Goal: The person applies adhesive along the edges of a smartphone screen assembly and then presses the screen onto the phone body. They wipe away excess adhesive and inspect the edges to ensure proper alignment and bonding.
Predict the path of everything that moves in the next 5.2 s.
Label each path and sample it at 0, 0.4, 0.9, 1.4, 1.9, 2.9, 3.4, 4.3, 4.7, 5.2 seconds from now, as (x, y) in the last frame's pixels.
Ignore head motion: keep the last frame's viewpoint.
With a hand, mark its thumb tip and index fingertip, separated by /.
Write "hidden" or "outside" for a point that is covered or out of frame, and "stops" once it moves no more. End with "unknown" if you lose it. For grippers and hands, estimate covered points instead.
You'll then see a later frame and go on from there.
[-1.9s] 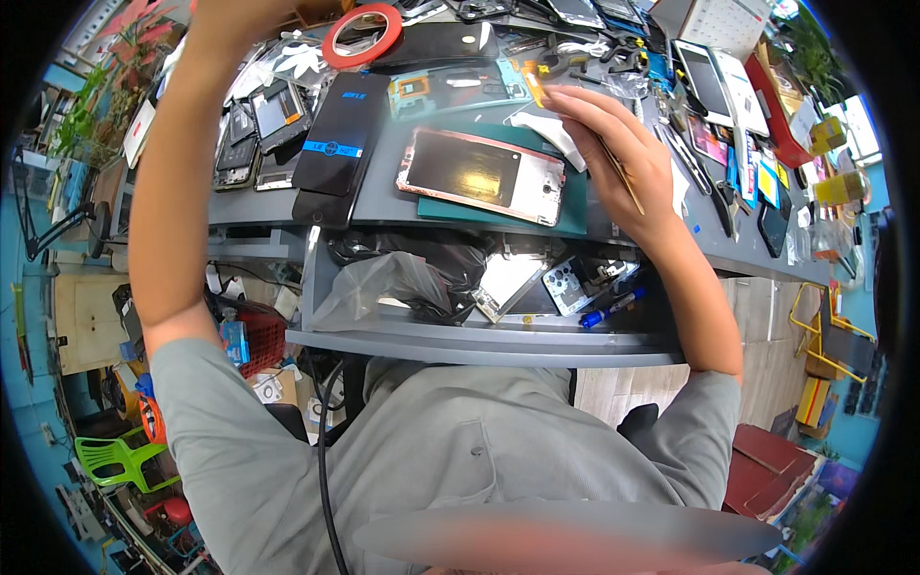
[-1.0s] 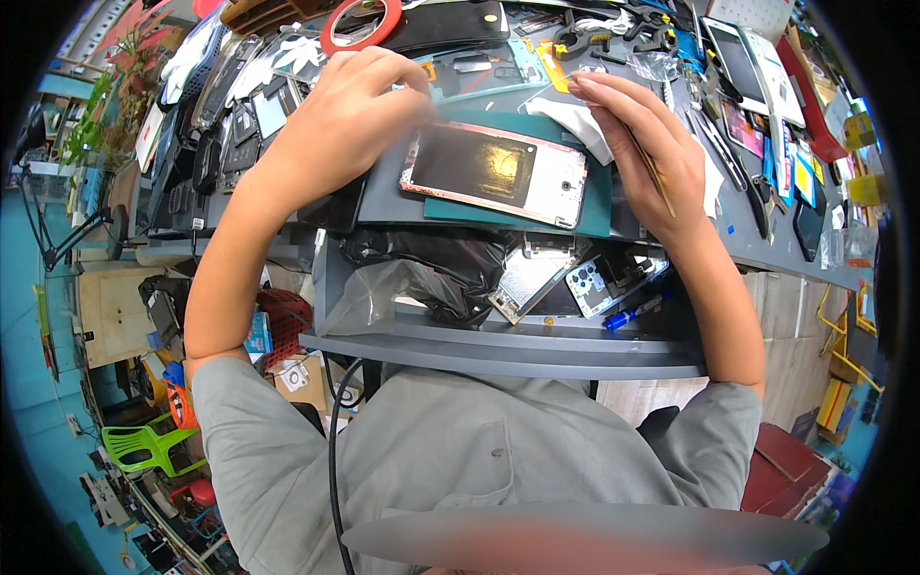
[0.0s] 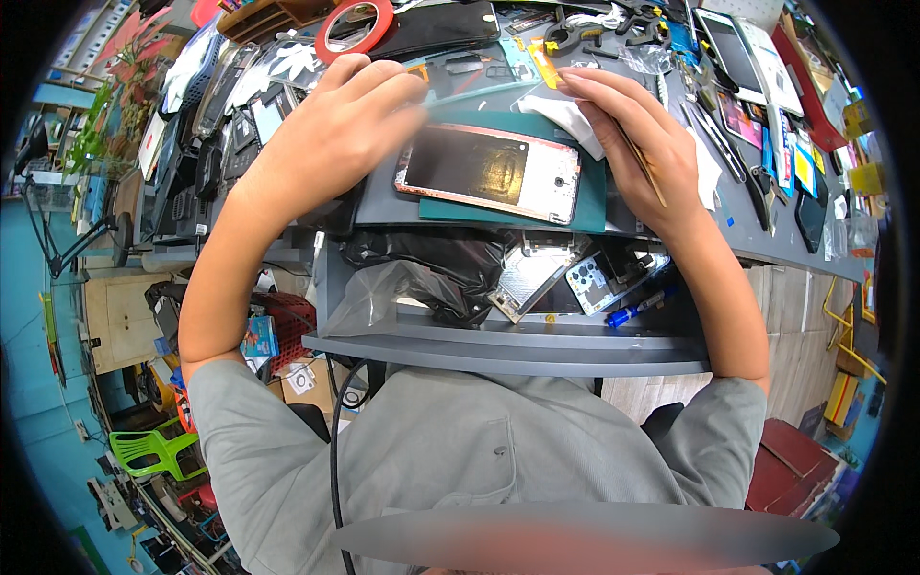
thin brass-handled tool: (643, 165) (642, 165) (601, 174) (600, 181) (593, 178) (619, 173) (620, 174) (609, 182) stops
left hand: (394, 131)/(412, 110) (393, 134)/(414, 109) (395, 127)/(423, 100) (441, 80)/(461, 53) outside (185, 177)/(180, 166) (344, 195)/(345, 179) (390, 193)/(388, 176) stops
right hand: (588, 110)/(572, 80) (587, 110)/(571, 78) (573, 165)/(539, 154) (571, 171)/(541, 157) (568, 180)/(544, 160) (594, 144)/(551, 125) (577, 136)/(552, 114) (567, 162)/(545, 133) (565, 157)/(537, 134) (566, 160)/(536, 136)

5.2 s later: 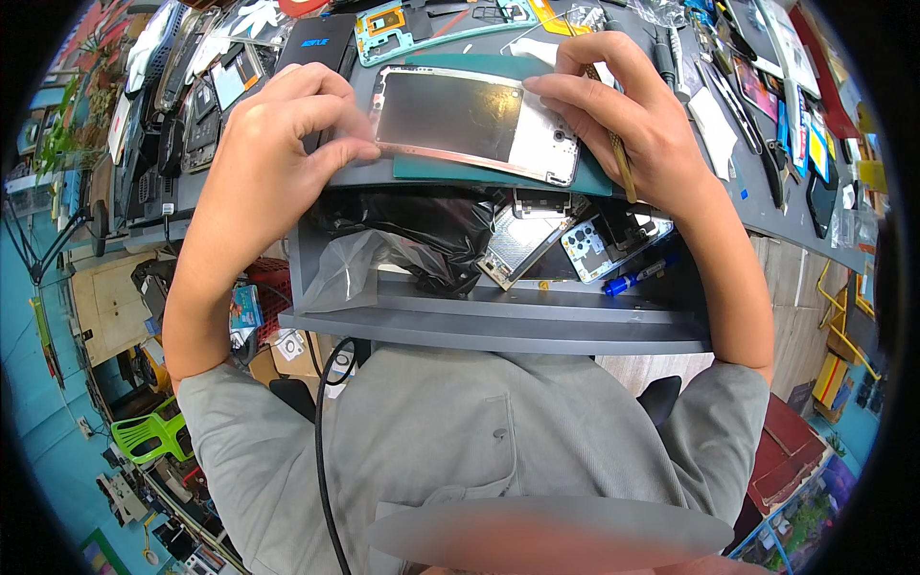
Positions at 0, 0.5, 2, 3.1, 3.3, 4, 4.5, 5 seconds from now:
silver and black phone body: (476, 124) (477, 123) (509, 120) (530, 115) (532, 113) (533, 110) (560, 158) (422, 83)
red tape backing strip: (454, 155) (456, 156) (522, 175) hidden hidden hidden hidden hidden
left hand: (360, 148)/(355, 128) (362, 148)/(358, 130) (497, 183)/(514, 158) (517, 171)/(524, 159) (513, 172)/(524, 158) (520, 174)/(525, 162) (525, 169)/(533, 151) (524, 164)/(538, 156)
right hand: (567, 113)/(532, 83) (566, 112)/(534, 84) (555, 110)/(539, 78) (552, 117)/(541, 80) (550, 116)/(541, 80) (550, 117)/(542, 84) (556, 114)/(551, 88) (560, 113)/(556, 86)

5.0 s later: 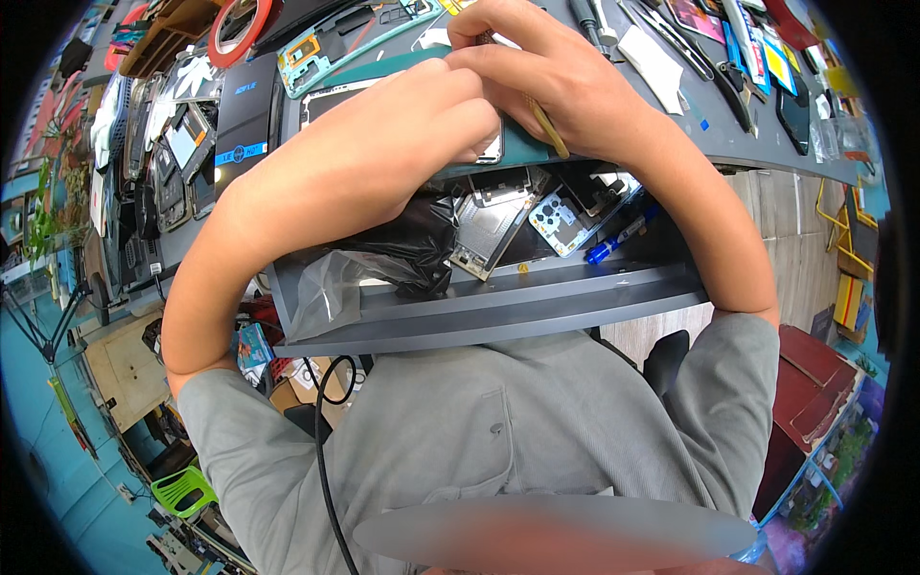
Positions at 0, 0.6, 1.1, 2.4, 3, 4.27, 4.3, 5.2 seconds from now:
thin brass-handled tool: (538, 111) (536, 109) (534, 109) (532, 109) (540, 94) (534, 26) stops
silver and black phone body: (338, 103) (341, 105) (479, 130) (429, 119) (390, 125) stops
left hand: (454, 153)/(464, 142) (433, 150)/(447, 144) (438, 149)/(446, 136) (393, 154)/(389, 144) (106, 303)/(111, 288) (204, 341)/(198, 339) (205, 340)/(199, 339) (144, 356)/(153, 355)
right hand: (480, 93)/(466, 68) (478, 92)/(461, 66) (471, 96)/(461, 69) (471, 92)/(452, 66) (484, 83)/(449, 61) outside outside (789, 32)/(793, 37)

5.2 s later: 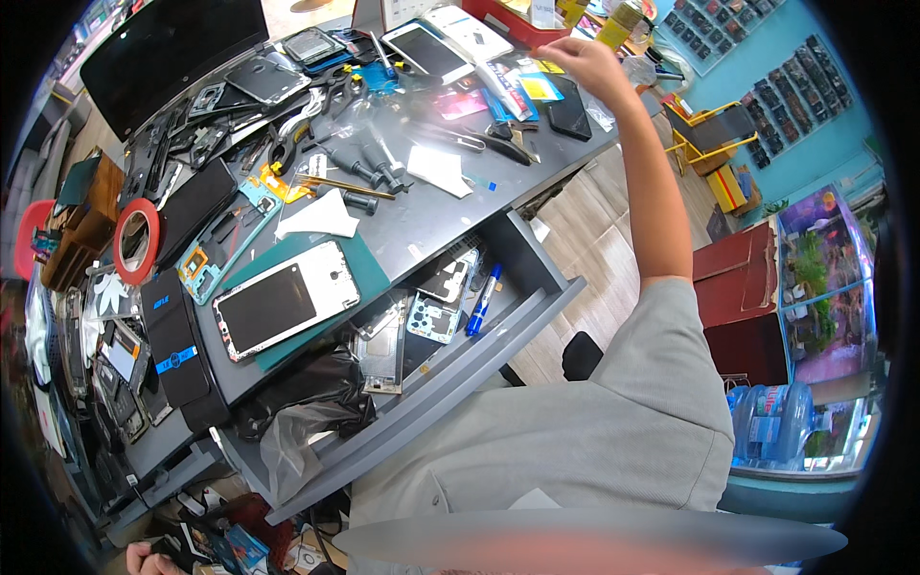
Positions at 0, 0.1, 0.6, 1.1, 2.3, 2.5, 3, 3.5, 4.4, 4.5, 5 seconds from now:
white glue tube with blue and red label: (500, 89) (500, 89) (506, 39) (373, 267) (371, 342) (372, 342) (385, 342) (437, 204) (271, 221) stops
left hand: (155, 554)/(162, 554) (150, 559)/(137, 552) (184, 531)/(163, 518) (261, 401)/(244, 375) (274, 386)/(269, 382) (268, 387)/(263, 383) (184, 430)/(174, 423) (274, 443)/(250, 434) (338, 371)/(316, 316) stops
right hand: (539, 52)/(547, 51) (501, 75)/(513, 69) (505, 60)/(515, 41) (387, 311)/(354, 268) (382, 378)/(347, 338) (383, 376)/(349, 335) (389, 353)/(336, 341) (502, 199)/(381, 182) (235, 262)/(227, 244) stops

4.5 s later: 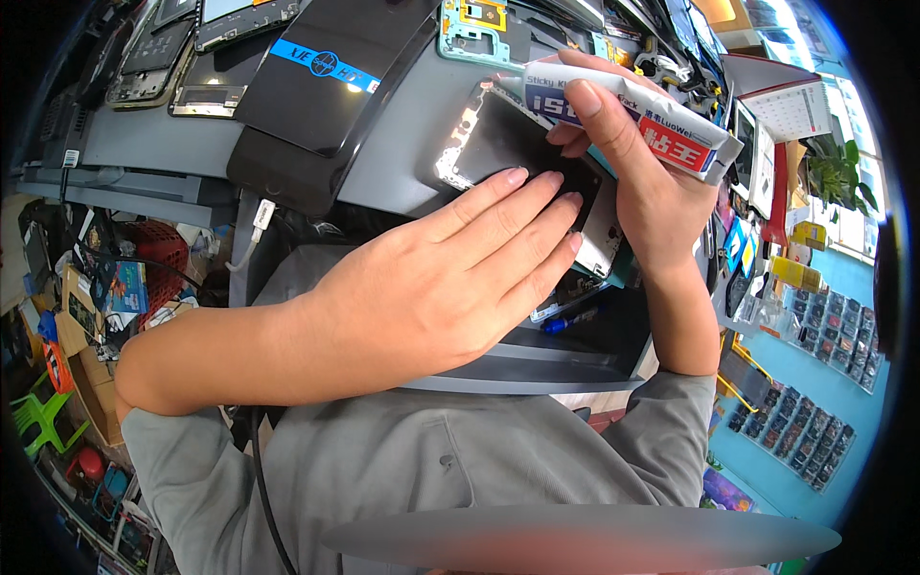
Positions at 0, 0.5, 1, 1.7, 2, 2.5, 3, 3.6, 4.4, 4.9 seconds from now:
white glue tube with blue and red label: (630, 118) (627, 117) (629, 121) (638, 131) (642, 138) (652, 152) (663, 167) (671, 184) (683, 205) (690, 222)
left hand: (506, 294)/(556, 234) (502, 292)/(557, 236) (500, 290)/(558, 236) (497, 290)/(558, 236) (492, 296)/(557, 234) (484, 298)/(554, 237) (471, 309)/(554, 240) (462, 305)/(554, 238) (456, 300)/(553, 238) (459, 295)/(561, 242)
right hand: (580, 98)/(564, 60) (579, 97)/(564, 65) (583, 105)/(569, 72) (596, 105)/(584, 77) (597, 110)/(585, 80) (611, 123)/(602, 90) (624, 138)/(615, 105) (642, 157)/(631, 126) (651, 183)/(646, 144) (663, 194)/(656, 159)

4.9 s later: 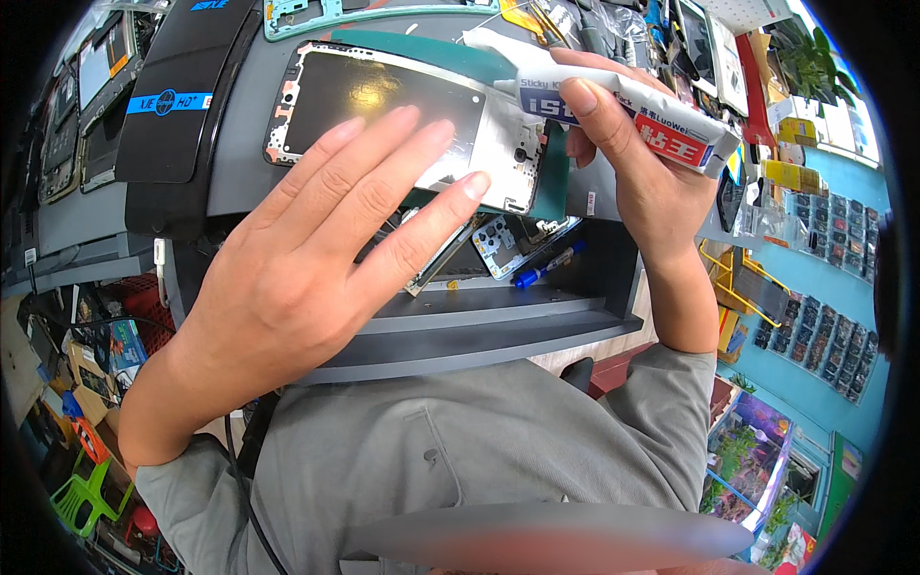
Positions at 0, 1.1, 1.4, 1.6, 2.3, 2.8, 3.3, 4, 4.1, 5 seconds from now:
silver and black phone body: (408, 115) (408, 115) (408, 115) (408, 115) (411, 108) (400, 115) (385, 119) stops
white glue tube with blue and red label: (627, 118) (658, 152) (662, 155) (663, 161) (667, 141) (479, 10) (477, 11) (465, 11) (468, 12) (461, 20)
right hand: (574, 91)/(560, 55) (606, 129)/(604, 90) (606, 132)/(607, 93) (606, 137)/(609, 100) (678, 129)/(596, 84) (413, 2)/(412, 10) (407, 6)/(411, 10) (396, 10)/(402, 4) (397, 3)/(408, 7) (391, 12)/outside

